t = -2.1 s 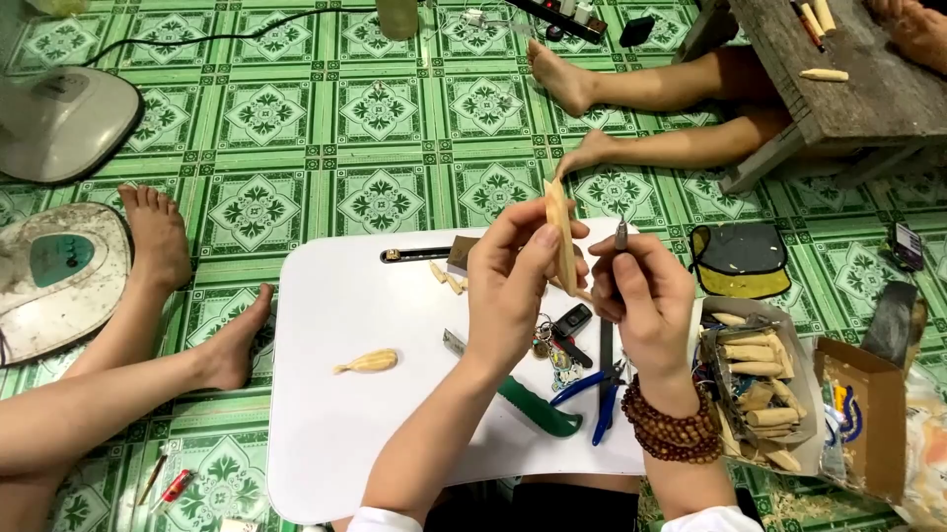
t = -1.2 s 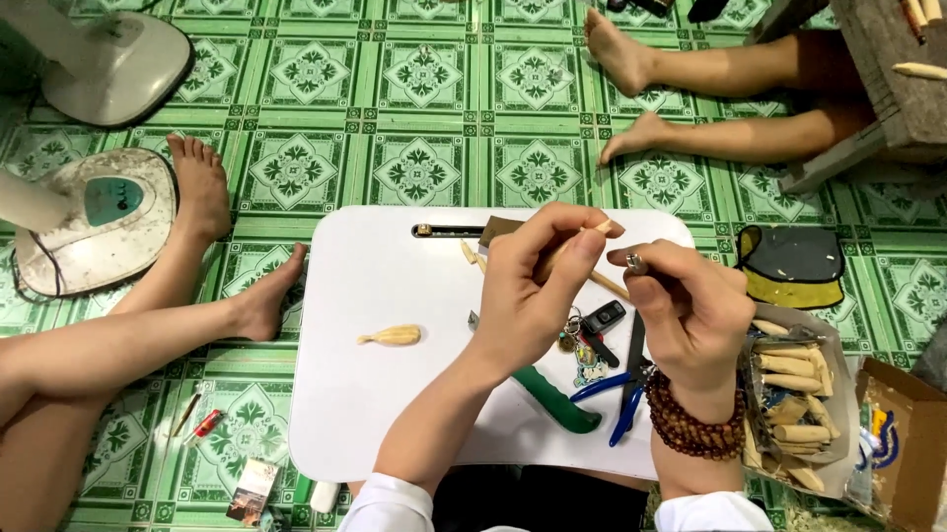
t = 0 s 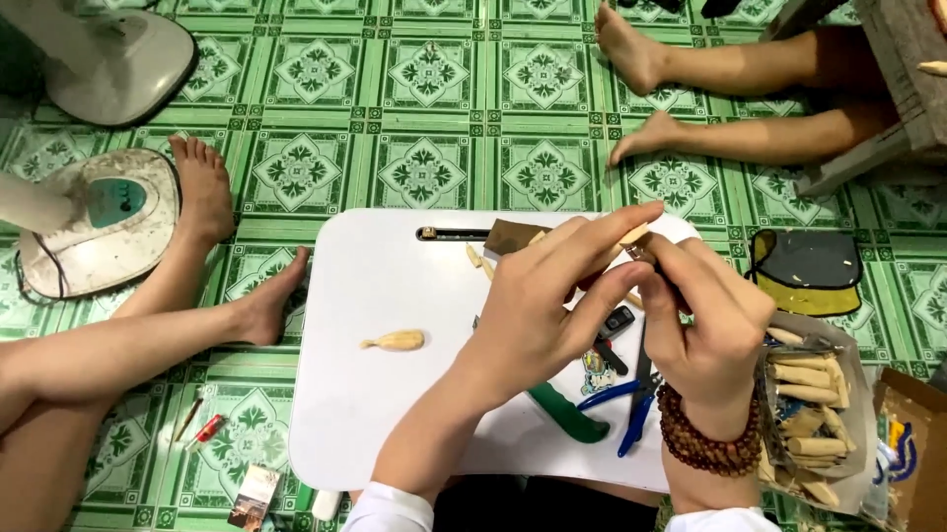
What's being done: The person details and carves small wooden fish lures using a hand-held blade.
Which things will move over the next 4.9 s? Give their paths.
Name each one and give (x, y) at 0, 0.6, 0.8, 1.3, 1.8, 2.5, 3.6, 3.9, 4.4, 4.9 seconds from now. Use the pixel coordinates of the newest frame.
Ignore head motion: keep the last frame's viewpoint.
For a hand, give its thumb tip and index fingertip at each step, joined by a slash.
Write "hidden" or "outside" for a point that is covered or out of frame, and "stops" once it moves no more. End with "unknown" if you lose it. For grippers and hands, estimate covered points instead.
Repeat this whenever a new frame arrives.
pale wooden fish lure with forked tail: (616, 247) (620, 250) (621, 254) (618, 247) (592, 228) (587, 252) (589, 258) (587, 260) (580, 265) (589, 258)
dark-handled carving knife: (645, 259) (643, 268) (646, 266) (641, 260) (659, 263) (631, 262) (627, 268) (624, 266) (647, 265) (624, 266)
left hand: (636, 268)/(654, 210) (640, 275)/(653, 213) (640, 273)/(652, 220) (637, 268)/(642, 218) (612, 252)/(618, 179) (626, 272)/(608, 256) (628, 279)/(603, 259) (628, 274)/(597, 269) (628, 277)/(562, 286) (629, 276)/(583, 279)
right hand: (643, 273)/(644, 247) (648, 284)/(643, 253) (651, 276)/(650, 251) (647, 272)/(644, 242) (665, 280)/(651, 243) (639, 274)/(624, 246) (631, 279)/(624, 256) (629, 274)/(623, 249) (643, 281)/(649, 243) (630, 276)/(620, 253)

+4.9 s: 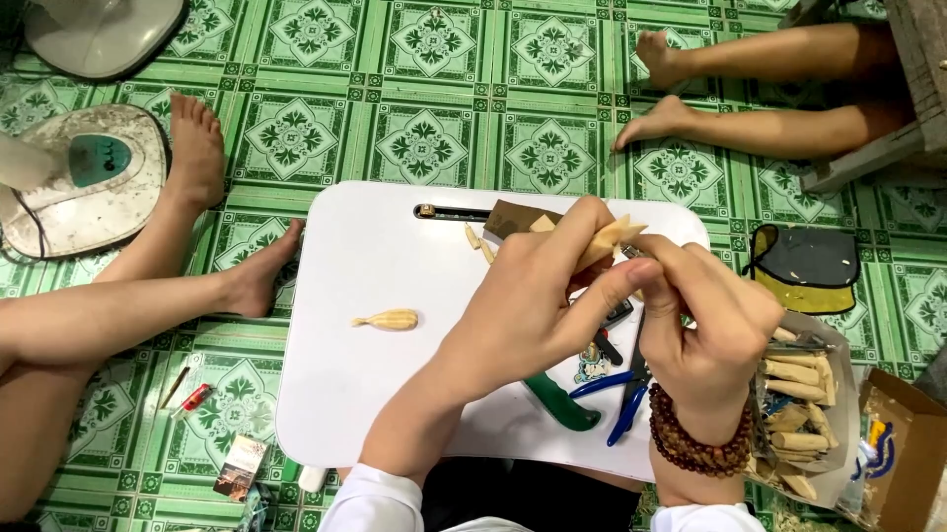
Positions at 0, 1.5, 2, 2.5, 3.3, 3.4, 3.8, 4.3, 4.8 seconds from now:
pale wooden fish lure with forked tail: (602, 244) (647, 247) (618, 254) (627, 241) (627, 241) (628, 240) (604, 261) (600, 223) (603, 233)
dark-handled carving knife: (636, 254) (658, 261) (665, 256) (657, 247) (647, 253) (648, 253) (679, 242) (659, 242) (640, 240)
left hand: (645, 266)/(594, 266) (645, 270)/(671, 223) (651, 268)/(651, 236) (646, 257)/(655, 217) (641, 264)/(662, 220) (641, 261)/(656, 219) (651, 260)/(637, 253) (617, 235)/(624, 210) (640, 249)/(618, 238)
right hand: (643, 266)/(632, 240) (658, 277)/(662, 261) (662, 267)/(669, 238) (662, 259)/(661, 241) (651, 267)/(652, 256) (651, 265)/(654, 247) (675, 257)/(678, 227) (657, 253)/(651, 227) (648, 253)/(644, 223)

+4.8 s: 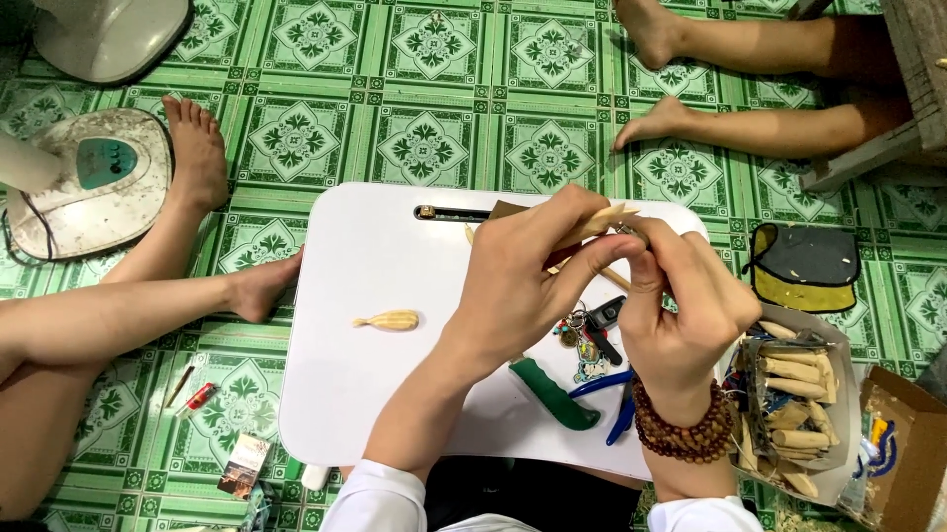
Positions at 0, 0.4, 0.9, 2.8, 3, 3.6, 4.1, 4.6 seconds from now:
pale wooden fish lure with forked tail: (593, 226) (575, 233) (578, 223) hidden (606, 207) (609, 245) (628, 245) (625, 246)
dark-handled carving knife: (630, 233) (629, 233) (628, 241) hidden (689, 219) (634, 259) stops
left hand: (629, 241)/(609, 231) (625, 248)/(570, 258) (622, 252)/(604, 231) (605, 225)/(601, 232) (604, 229)/(640, 181) (615, 276)/(650, 214) (624, 270)/(652, 214) (623, 270)/(638, 227)

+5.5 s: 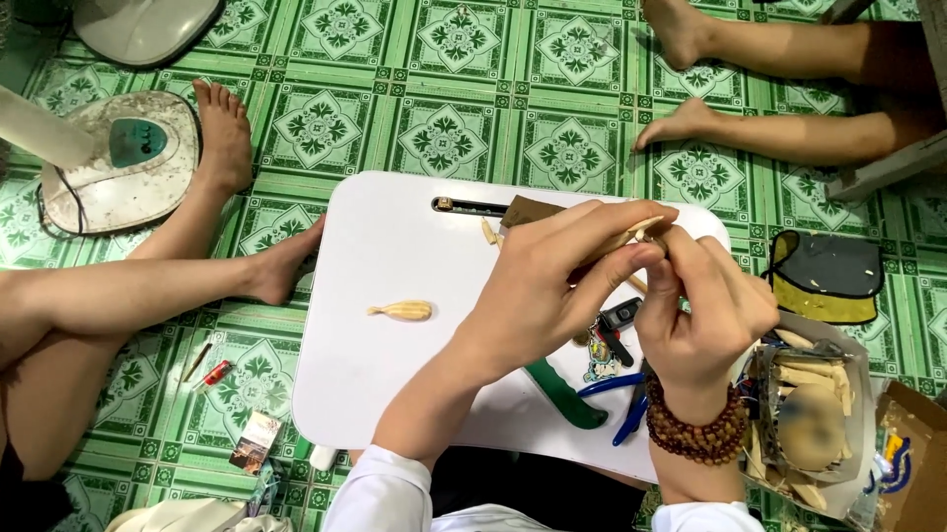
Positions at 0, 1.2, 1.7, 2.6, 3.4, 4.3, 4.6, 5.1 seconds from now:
pale wooden fish lure with forked tail: (623, 236) (616, 229) (622, 228) (608, 240) (647, 235) (627, 264) (629, 266) (632, 254)
dark-handled carving knife: (651, 242) (642, 235) (681, 222) (668, 228) (658, 252) (650, 275) (649, 276) (653, 261)
left hand: (646, 254)/(663, 206) (638, 243)/(623, 248) (636, 240)/(642, 237) (642, 247)/(616, 251) (656, 261)/(666, 222) (651, 285)/(660, 249) (651, 288)/(657, 255) (650, 268)/(658, 238)
right hand: (656, 254)/(659, 227) (651, 251)/(650, 226) (682, 246)/(682, 216) (669, 242)/(670, 217) (666, 268)/(659, 249) (659, 295)/(636, 286) (657, 298)/(631, 285) (660, 284)/(635, 270)

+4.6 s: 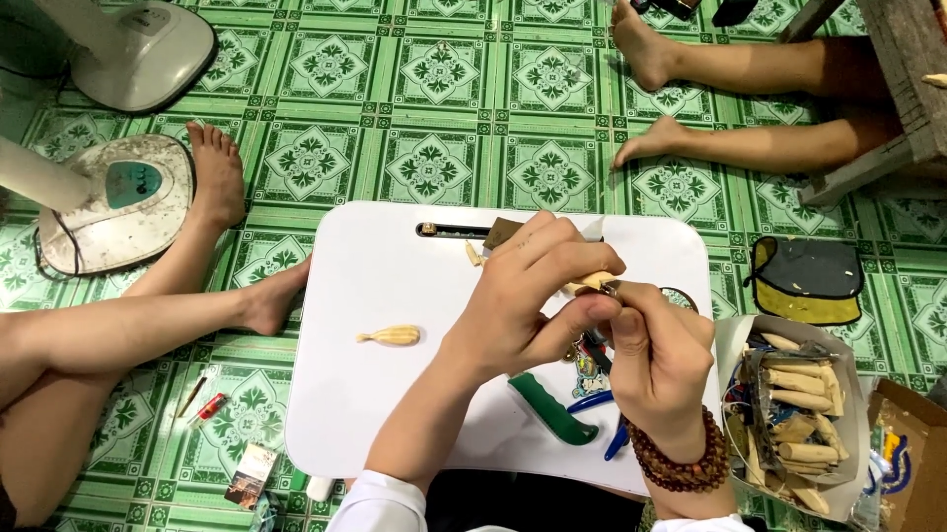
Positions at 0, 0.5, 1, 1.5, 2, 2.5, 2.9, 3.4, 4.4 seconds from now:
pale wooden fish lure with forked tail: (589, 282) (591, 271) (601, 272) (597, 269) (586, 260) (597, 264) (591, 261) (601, 267) (597, 285)
dark-handled carving knife: (614, 291) (617, 277) (620, 283) (625, 279) (620, 272) (622, 276) (625, 270) (670, 280) (638, 292)
left hand: (607, 302)/(615, 270) (606, 283)/(615, 255) (607, 289)/(609, 261) (608, 281)/(604, 265) (608, 281)/(601, 263) (610, 284)/(609, 260) (609, 272)/(594, 274) (598, 277)/(606, 255) (616, 288)/(590, 275)
right hand: (621, 311)/(600, 300) (623, 297)/(603, 285) (618, 294)/(611, 277) (626, 296)/(626, 265) (621, 288)/(622, 262) (626, 289)/(622, 273) (627, 284)/(635, 258) (668, 285)/(654, 260) (640, 303)/(636, 261)

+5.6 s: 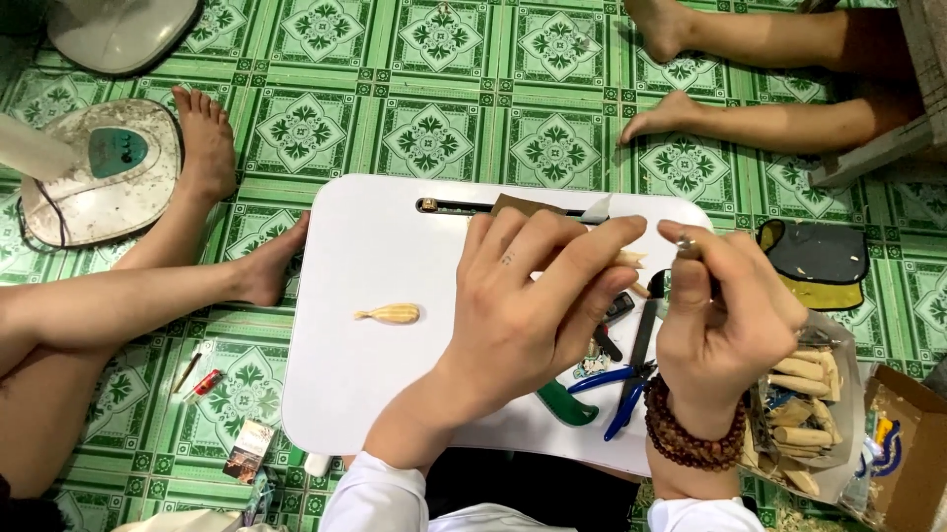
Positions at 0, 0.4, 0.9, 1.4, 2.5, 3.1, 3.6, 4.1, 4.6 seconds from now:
pale wooden fish lure with forked tail: (621, 260) (624, 274) (614, 279) (610, 268) (605, 273) (627, 264) (621, 266) (616, 270) (627, 264)
dark-handled carving knife: (688, 250) (681, 281) (655, 285) (665, 265) (679, 270) (650, 279) (646, 273) (668, 273) (646, 275)
left hand: (631, 277)/(634, 223) (629, 281)/(638, 246) (637, 283)/(611, 272) (672, 304)/(607, 268) (624, 287)/(625, 253) (636, 282)/(640, 248) (633, 274)/(620, 256) (630, 278)/(642, 255) (638, 283)/(637, 257)
right hand: (688, 265)/(674, 227) (687, 285)/(674, 243) (662, 301)/(659, 247) (675, 285)/(670, 234) (676, 282)/(667, 239) (655, 294)/(640, 270) (647, 287)/(646, 252) (667, 283)/(658, 249) (648, 287)/(644, 270)

